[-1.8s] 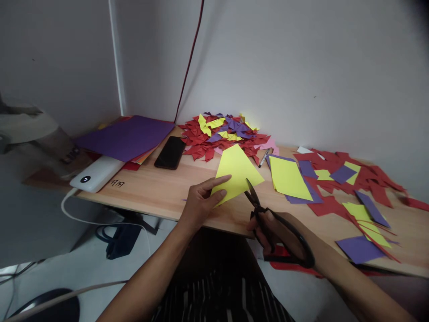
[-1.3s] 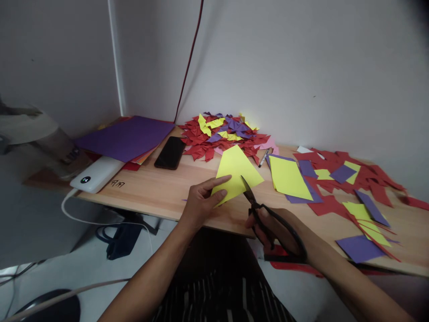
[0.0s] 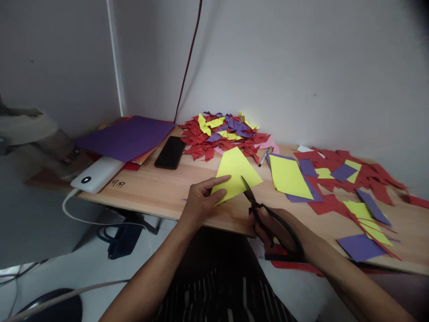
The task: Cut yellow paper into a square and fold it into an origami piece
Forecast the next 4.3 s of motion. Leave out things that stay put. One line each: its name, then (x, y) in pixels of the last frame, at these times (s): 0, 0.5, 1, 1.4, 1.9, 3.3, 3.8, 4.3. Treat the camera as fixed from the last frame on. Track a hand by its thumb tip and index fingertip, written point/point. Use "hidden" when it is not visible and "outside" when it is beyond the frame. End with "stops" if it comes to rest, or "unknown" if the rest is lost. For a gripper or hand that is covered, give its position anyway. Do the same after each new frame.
yellow folded paper: (235, 174) (235, 175) (234, 175) (236, 178) (235, 178) (237, 181) (238, 183) (236, 185)
black scissors: (259, 213) (259, 212) (258, 209) (257, 207) (257, 206) (255, 203) stops
left hand: (228, 191)/(228, 178) (228, 191)/(228, 177) (228, 191)/(227, 177) (231, 194)/(232, 180) (230, 194)/(231, 180) (232, 196)/(233, 181) (234, 200)/(235, 185) (234, 200)/(236, 185)
right hand: (263, 211)/(254, 228) (260, 212)/(252, 229) (253, 210)/(254, 229) (255, 209)/(262, 233) (249, 209)/(255, 226) (248, 206)/(252, 221) (249, 204)/(259, 221) (246, 204)/(248, 216)

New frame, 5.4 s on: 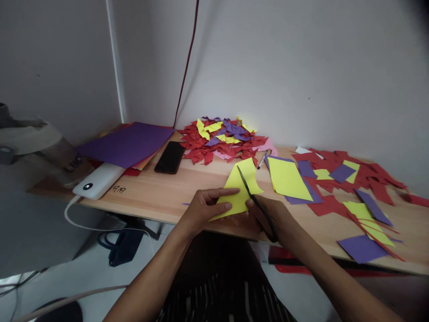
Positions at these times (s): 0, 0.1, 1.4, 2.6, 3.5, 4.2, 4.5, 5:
yellow folded paper: (235, 191) (235, 191) (235, 193) (235, 196) (222, 184) (224, 185) stops
black scissors: (253, 199) (253, 199) (252, 196) (252, 194) (250, 166) (240, 168) (240, 168) (348, 159)
yellow paper strip: hidden hidden hidden hidden (238, 169) (237, 166) (243, 166) (336, 168)
left hand: (234, 206)/(237, 191) (234, 207)/(237, 191) (235, 206)/(237, 191) (235, 208)/(238, 193) (220, 194)/(220, 180) (222, 194)/(222, 181) stops
right hand: (244, 201)/(256, 220) (244, 200)/(255, 220) (243, 197)/(252, 216) (242, 196)/(253, 212) (249, 174)/(254, 177) (241, 172)/(244, 171) (244, 173)/(246, 174) (343, 167)/(351, 171)

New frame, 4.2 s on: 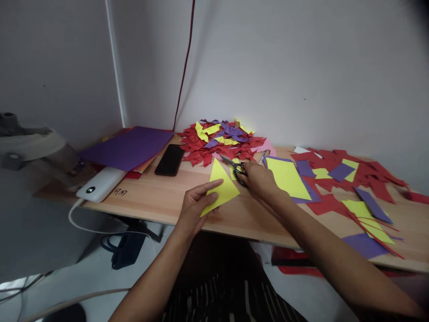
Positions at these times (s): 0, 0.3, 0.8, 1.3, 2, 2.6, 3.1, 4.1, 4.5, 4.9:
yellow folded paper: (221, 186) (221, 185) (222, 186) (223, 186) (226, 163) (236, 162) (236, 162) (235, 163) stops
black scissors: (237, 169) (238, 169) (343, 158) (340, 169) (337, 186) stops
yellow paper strip: (235, 167) (240, 168) (331, 167) (337, 184) stops
left hand: (219, 195)/(219, 183) (219, 195)/(219, 183) (221, 195)/(221, 183) (222, 194)/(221, 191) (228, 167)/(217, 160) (240, 168)/(240, 167) (240, 170)/(239, 167) (239, 168)/(236, 168) (234, 165)/(224, 160) (234, 163)/(226, 162)
right hand: (239, 173)/(243, 172) (242, 174)/(244, 175) (339, 166)/(347, 170) unknown

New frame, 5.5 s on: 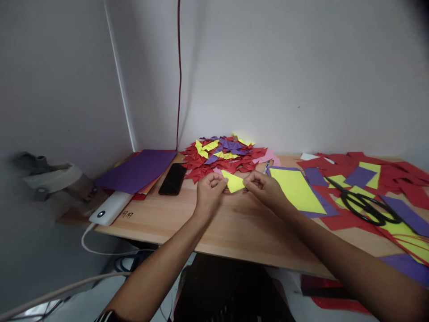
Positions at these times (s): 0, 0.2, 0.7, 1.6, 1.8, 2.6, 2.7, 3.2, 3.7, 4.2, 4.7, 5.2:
yellow folded paper: (233, 182) (233, 182) (233, 182) (226, 183) (227, 184) (238, 185) (241, 183) (241, 184) (240, 184) (239, 184) (239, 185) (242, 192)
left hand: (230, 179)/(224, 182) (229, 179)/(224, 183) (227, 180)/(220, 179) (222, 179)/(216, 176) (221, 180)/(215, 176) (233, 181)/(229, 179) (235, 183)/(230, 180) (236, 190)/(234, 185) (237, 191)/(235, 190) (236, 189)/(230, 190) (237, 189)/(233, 188) (239, 191)/(236, 198)
right hand: (244, 182)/(248, 187) (244, 183)/(248, 188) (243, 183)/(247, 188) (238, 189)/(243, 192) (238, 190)/(239, 187) (239, 184)/(249, 193) (242, 181)/(250, 190) (242, 181)/(249, 190) (240, 181)/(248, 191) (240, 182)/(248, 192) (240, 183)/(246, 192) (236, 189)/(240, 190)

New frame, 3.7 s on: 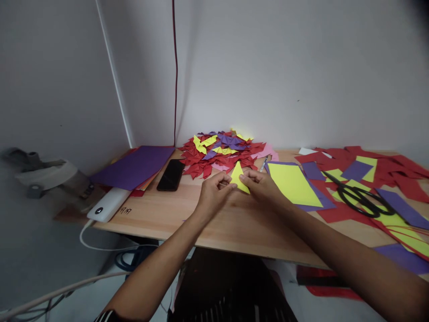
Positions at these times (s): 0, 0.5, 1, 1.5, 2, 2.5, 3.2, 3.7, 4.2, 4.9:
yellow folded paper: (239, 179) (237, 179) (237, 180) (240, 187) (241, 189) (229, 184) (228, 185) (233, 191) (236, 194) (243, 190)
left hand: (236, 185)/(233, 185) (234, 184)/(229, 185) (236, 184)/(231, 183) (237, 186)/(234, 193) (236, 186)/(234, 190) (229, 179)/(225, 180) (226, 177)/(224, 182) (233, 182)/(230, 185) (235, 185)/(233, 189) (237, 188)/(234, 193)
right hand: (239, 176)/(246, 185) (238, 177)/(246, 186) (238, 178)/(245, 187) (234, 183)/(238, 185) (238, 178)/(243, 185) (239, 178)/(242, 188) (236, 185)/(240, 193) (235, 187)/(238, 191) (235, 184)/(242, 190) (243, 177)/(248, 184)

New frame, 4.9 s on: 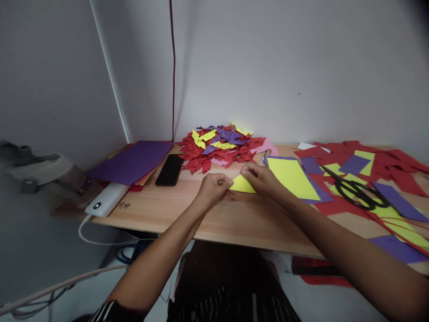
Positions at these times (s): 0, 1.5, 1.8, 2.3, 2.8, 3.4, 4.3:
yellow folded paper: (242, 184) (234, 181) (233, 181) (232, 185) (235, 185) (239, 186) (242, 179)
right hand: (243, 171)/(247, 178) (240, 172)/(251, 183) (239, 174)/(250, 183) (235, 178)/(247, 186) (236, 176)/(246, 184) (238, 175)/(246, 184) (244, 169)/(251, 179)

